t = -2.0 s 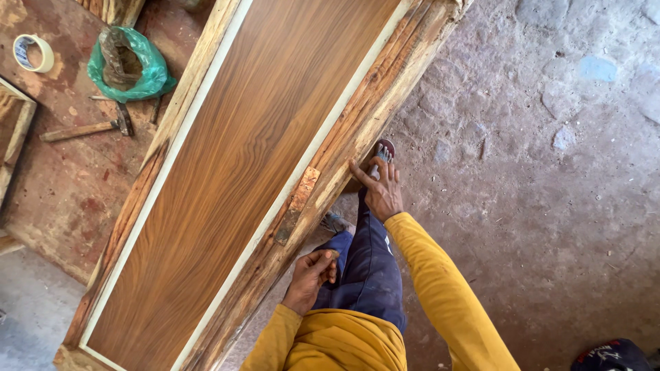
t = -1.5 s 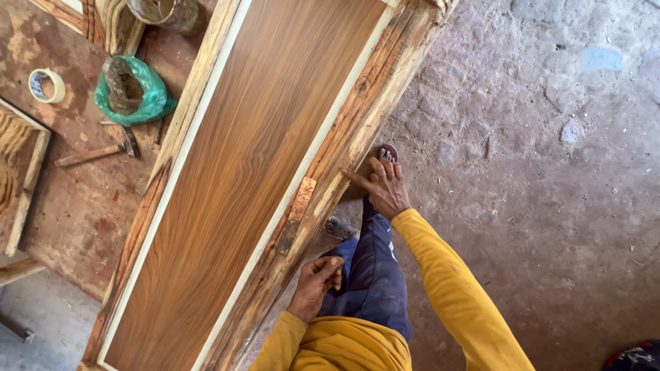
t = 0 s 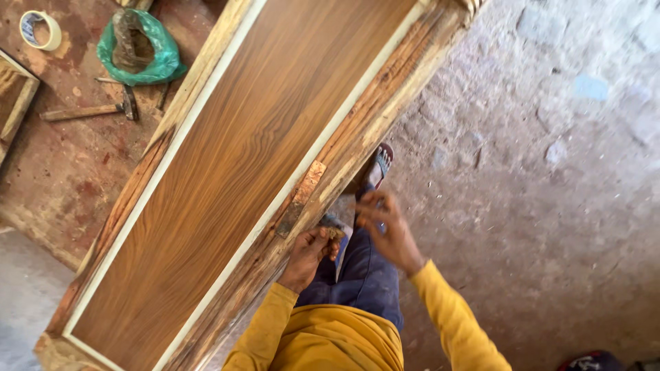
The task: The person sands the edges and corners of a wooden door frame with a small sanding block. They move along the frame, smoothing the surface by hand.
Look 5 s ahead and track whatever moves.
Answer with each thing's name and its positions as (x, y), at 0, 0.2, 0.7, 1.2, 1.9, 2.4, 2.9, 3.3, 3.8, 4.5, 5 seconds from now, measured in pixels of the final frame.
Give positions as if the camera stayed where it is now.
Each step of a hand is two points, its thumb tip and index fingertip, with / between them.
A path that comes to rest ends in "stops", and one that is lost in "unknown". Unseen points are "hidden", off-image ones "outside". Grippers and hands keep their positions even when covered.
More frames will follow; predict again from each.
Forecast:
small brown lump of wood filler: (334, 234) (339, 238) (340, 241) (339, 243) (339, 244) (338, 247) (342, 243) (342, 243) (346, 243) (346, 247) (346, 250)
left hand: (323, 230)/(340, 237) (330, 235)/(343, 242) (338, 238)/(345, 244) (334, 240)/(340, 250) (336, 243)/(343, 250) (334, 244)/(341, 251) (337, 240)/(345, 248) (339, 240)/(346, 249) (342, 240)/(349, 248) (343, 244)/(350, 252) (342, 247)/(350, 254)
right hand: (362, 222)/(355, 206) (349, 244)/(344, 226) (350, 244)/(349, 239) (383, 168)/(386, 150) (371, 177)/(371, 152) (398, 167)/(371, 147) (400, 167)/(384, 143) (420, 158)/(393, 133) (413, 147)/(398, 122) (411, 158)/(387, 130) (402, 161)/(382, 136)

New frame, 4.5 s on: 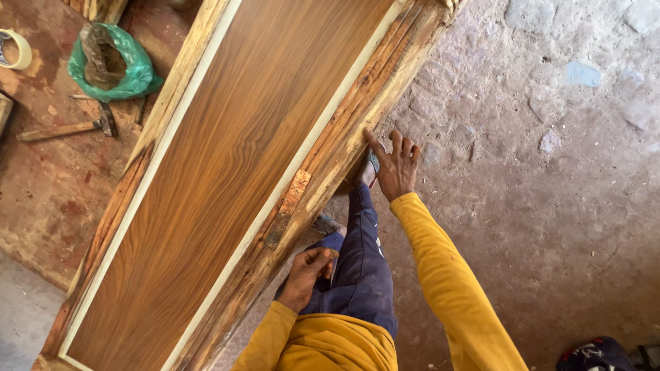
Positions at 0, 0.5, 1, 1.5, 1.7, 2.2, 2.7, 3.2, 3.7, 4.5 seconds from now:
small brown lump of wood filler: (333, 254) (333, 257) (331, 258) (334, 259) (339, 261) (336, 258) (314, 255) (329, 242) (330, 245) (323, 253)
left hand: (329, 251)/(337, 258) (328, 254)/(337, 260) (327, 255)/(335, 263) (330, 256)/(337, 263) (333, 257)/(341, 264) (330, 256)/(341, 261) (311, 251)/(324, 254) (328, 243)/(339, 245) (327, 244)/(334, 248) (318, 249)/(327, 256)
right hand: (394, 158)/(368, 131) (385, 162)/(363, 138) (379, 168)/(356, 144) (377, 185)/(338, 173) (371, 171)/(353, 150) (371, 171)/(361, 138) (340, 205)/(335, 204) (328, 248)/(316, 237) (336, 226)/(335, 224) (345, 145)/(345, 140)

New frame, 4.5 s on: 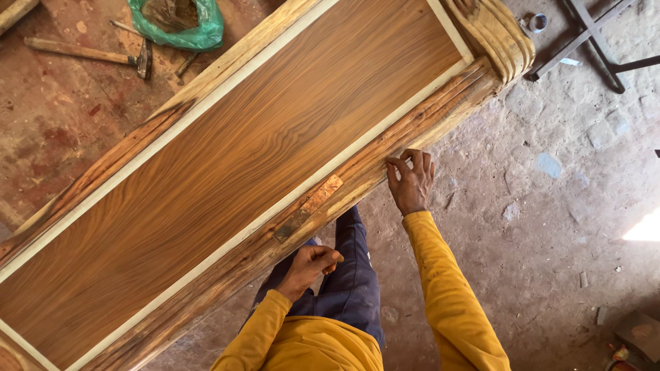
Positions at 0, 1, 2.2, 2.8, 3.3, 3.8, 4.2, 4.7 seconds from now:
small brown lump of wood filler: (339, 258) (331, 261) (334, 261) (331, 261) (326, 262) (318, 265) (317, 269) (320, 280)
left hand: (338, 253)/(340, 262) (329, 258)/(333, 264) (331, 257)/(335, 265) (328, 258)/(332, 265) (323, 259)/(328, 266) (314, 261)/(320, 267) (316, 266)/(315, 278) (321, 276)/(322, 283)
right hand: (389, 166)/(390, 161) (406, 187)/(381, 162) (390, 195)/(376, 178) (404, 193)/(379, 172) (411, 187)/(378, 168) (387, 202)/(369, 180) (381, 226)/(377, 206) (373, 214)/(374, 190)

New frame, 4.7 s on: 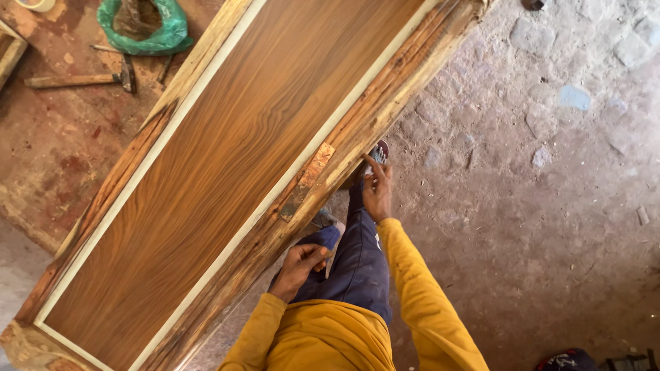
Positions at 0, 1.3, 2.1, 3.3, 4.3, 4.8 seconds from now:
small brown lump of wood filler: (327, 254) (328, 253) (328, 250) (296, 251) (318, 228) (318, 227)
left hand: (326, 250)/(331, 257) (324, 249)/(327, 259) (325, 247)/(329, 255) (292, 249)/(299, 253) (316, 225)/(320, 233) (316, 223)/(319, 233)
right hand: (371, 180)/(365, 155) (365, 193)/(357, 166) (347, 213)/(332, 204) (336, 228)/(338, 221) (410, 142)/(384, 119) (404, 133)/(404, 110)

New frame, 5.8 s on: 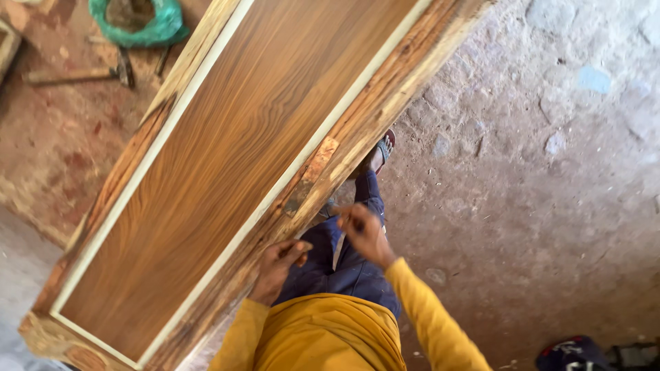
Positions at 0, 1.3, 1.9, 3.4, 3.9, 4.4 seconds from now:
small brown lump of wood filler: (306, 246) (311, 247) (313, 250) (309, 257) (309, 249) (328, 252)
left hand: (302, 245)/(309, 249) (308, 245)/(314, 252) (310, 248)/(319, 253) (305, 255)/(316, 258) (303, 251)/(317, 251) (324, 255)/(334, 256)
right hand: (341, 224)/(336, 213) (342, 186)/(334, 172) (336, 191)/(335, 175) (310, 176)/(282, 171) (325, 178)/(321, 177) (314, 267)/(307, 257)

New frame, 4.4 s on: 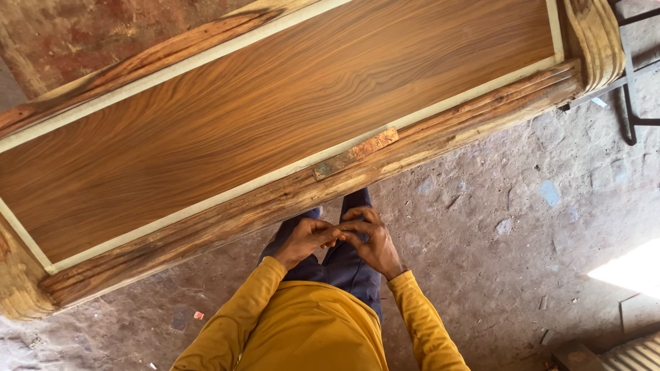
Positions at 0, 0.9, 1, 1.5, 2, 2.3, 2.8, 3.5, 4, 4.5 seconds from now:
small brown lump of wood filler: (338, 232) (324, 221) (324, 220) (319, 221) (316, 227) (316, 224) (318, 224) (331, 233) (324, 230) (321, 232)
left hand: (337, 232)/(338, 238) (323, 219)/(326, 225) (323, 219)/(324, 226) (319, 219)/(321, 226) (314, 226)/(317, 230) (315, 223)/(319, 228) (316, 222)/(321, 227) (331, 233)/(330, 239) (324, 227)/(323, 235) (324, 231)/(323, 238)
right hand: (340, 238)/(337, 226) (397, 168)/(390, 156) (399, 173)/(390, 156) (417, 181)/(403, 147) (400, 185)/(385, 152) (389, 191)/(373, 158) (391, 194)/(389, 172) (335, 241)/(332, 230) (390, 194)/(387, 193) (398, 169)/(400, 165)

